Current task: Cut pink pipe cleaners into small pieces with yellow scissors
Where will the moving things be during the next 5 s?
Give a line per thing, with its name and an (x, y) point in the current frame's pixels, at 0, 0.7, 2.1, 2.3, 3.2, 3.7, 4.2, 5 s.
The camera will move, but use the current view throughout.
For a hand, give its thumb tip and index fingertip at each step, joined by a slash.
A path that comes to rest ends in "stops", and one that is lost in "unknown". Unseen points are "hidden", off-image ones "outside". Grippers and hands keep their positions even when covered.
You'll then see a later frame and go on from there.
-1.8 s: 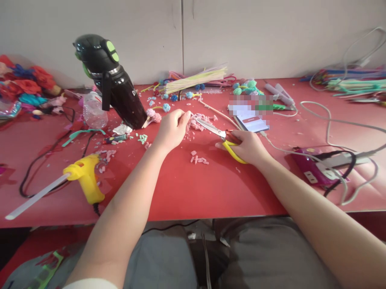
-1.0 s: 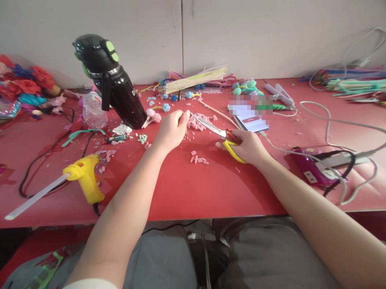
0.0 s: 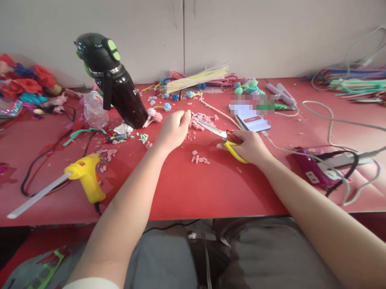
left hand: (194, 107)/(184, 127) (192, 109)/(184, 127) (190, 111)/(185, 125) (191, 111)/(185, 126) (189, 125)/(193, 125) (192, 127)/(195, 126) (187, 121)/(191, 121) (187, 114)/(188, 125)

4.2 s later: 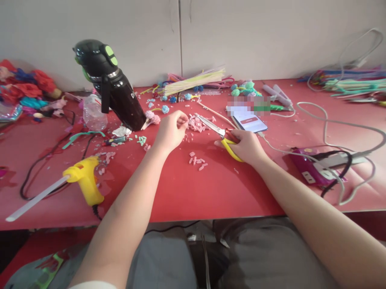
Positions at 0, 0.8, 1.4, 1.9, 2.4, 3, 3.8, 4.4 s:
left hand: (185, 124)/(188, 123) (184, 117)/(185, 127) stops

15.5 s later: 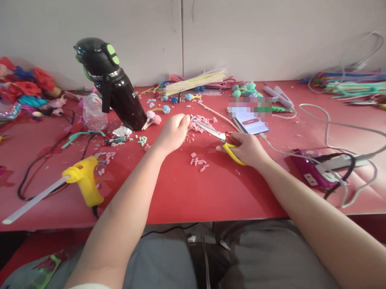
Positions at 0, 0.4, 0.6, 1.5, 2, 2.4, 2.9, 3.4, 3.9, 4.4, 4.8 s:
short pink pipe cleaner: hidden hidden hidden hidden hidden (196, 127) (193, 123) (191, 121) (192, 120) (190, 116) (186, 115)
left hand: (188, 115)/(186, 129) (189, 114)/(184, 128) (188, 115)/(185, 128) (197, 133)/(193, 141) (194, 131)/(198, 130) (194, 131)/(197, 131) (194, 123)/(195, 124) (191, 122)/(193, 120) (192, 120)/(194, 118) (189, 115)/(190, 118) (185, 115)/(187, 116)

